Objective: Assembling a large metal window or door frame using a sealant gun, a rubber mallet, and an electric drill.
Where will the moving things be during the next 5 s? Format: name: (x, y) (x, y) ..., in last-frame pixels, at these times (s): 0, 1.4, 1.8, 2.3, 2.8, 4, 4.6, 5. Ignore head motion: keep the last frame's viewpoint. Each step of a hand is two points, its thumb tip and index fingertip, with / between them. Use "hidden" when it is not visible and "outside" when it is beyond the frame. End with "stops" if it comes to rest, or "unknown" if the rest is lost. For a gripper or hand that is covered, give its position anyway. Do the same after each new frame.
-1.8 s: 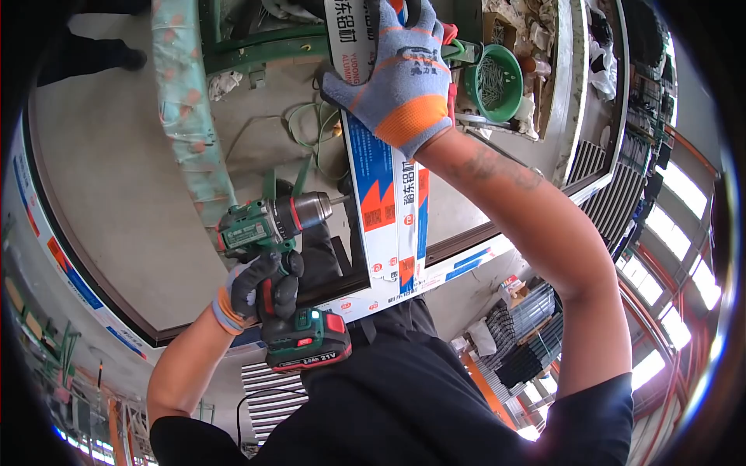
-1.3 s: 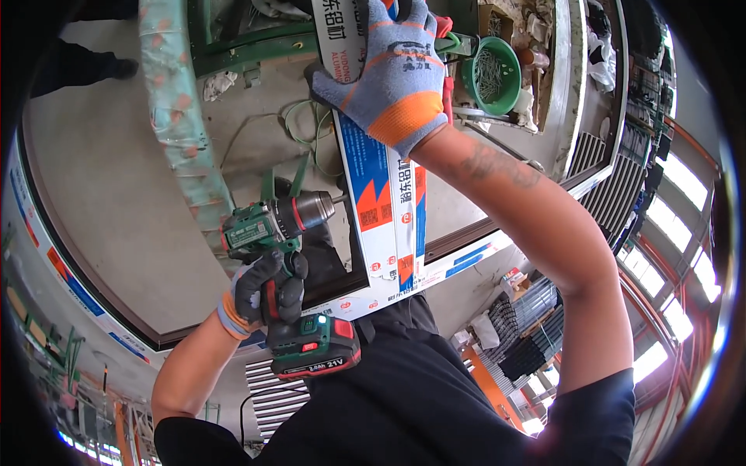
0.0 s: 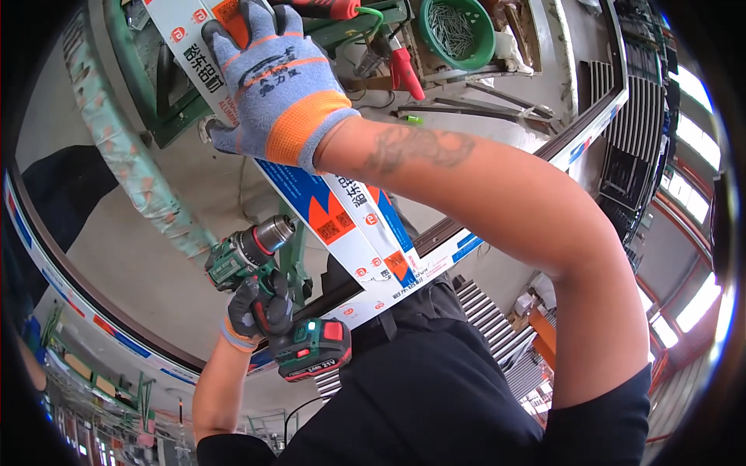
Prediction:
green cordless drill: (268, 291) (446, 306) (575, 157) (606, 181) (596, 181) (511, 251) (285, 363) (266, 364)
left hand: (248, 279)/(283, 287) (477, 323)/(441, 270) (579, 183)/(581, 145) (415, 37)/(404, 30) (414, 32)/(408, 31) (306, 345)/(283, 334) (227, 395)/(225, 385) (222, 385)/(218, 374)
right hand: (222, 122)/(227, 22) (467, 188)/(460, 124) (554, 173)/(553, 139) (611, 188)/(598, 156) (603, 188)/(591, 161) (491, 266)/(464, 257) (297, 358)/(250, 365) (281, 357)/(251, 369)

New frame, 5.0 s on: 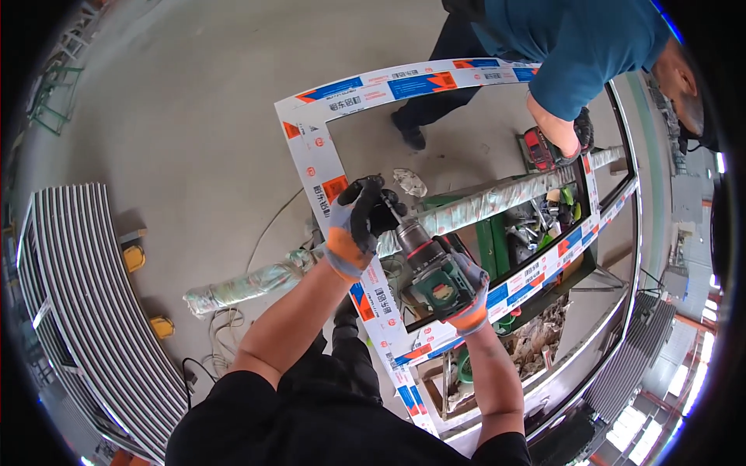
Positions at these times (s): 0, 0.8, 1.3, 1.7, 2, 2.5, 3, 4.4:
green cordless drill: (441, 275) (447, 209) (430, 184) (423, 178) (420, 176) (425, 176) (426, 177) (422, 197)
metal screw: (384, 196) (384, 135) (374, 115) (370, 114) (367, 114) (371, 114) (374, 115) hidden
left hand: (375, 182)/(382, 184) (391, 143)/(399, 147) (382, 125)/(388, 125) (377, 116)/(382, 117) (371, 122)/(377, 123) (408, 152)/(402, 158) (384, 151)/(371, 135) (327, 84)/(320, 84)
right hand: (428, 283)/(431, 255) (442, 219)/(442, 191) (433, 190)/(426, 166) (428, 181)/(420, 158) (425, 179)/(418, 157) (426, 180)/(420, 158) (425, 180)/(421, 156) (425, 198)/(425, 172)

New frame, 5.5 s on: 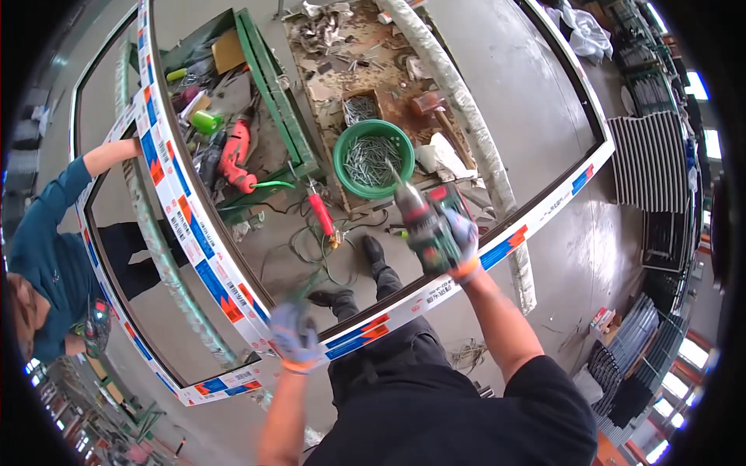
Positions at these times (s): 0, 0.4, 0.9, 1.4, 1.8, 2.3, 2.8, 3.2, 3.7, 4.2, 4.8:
green cordless drill: (434, 231) (432, 135) (425, 127) (426, 137) stops
left hand: (290, 324)/(278, 305) (359, 324)/(355, 310) (360, 327)/(356, 315) (367, 325)/(359, 311) (370, 315)/(357, 302) (385, 346)/(371, 343) (401, 395)/(404, 390) (399, 379)/(404, 376) (395, 385)/(403, 380) (398, 371)/(402, 374) (393, 368)/(393, 365)
right hand: (424, 244)/(428, 210) (424, 140)/(435, 127) (416, 132)/(427, 117) (438, 201)/(439, 177) (438, 258)/(438, 248) (429, 234)/(435, 228) (425, 235)/(433, 230) (421, 230)/(430, 225) (415, 237)/(423, 231) (420, 233)/(429, 227) (422, 233)/(430, 226)

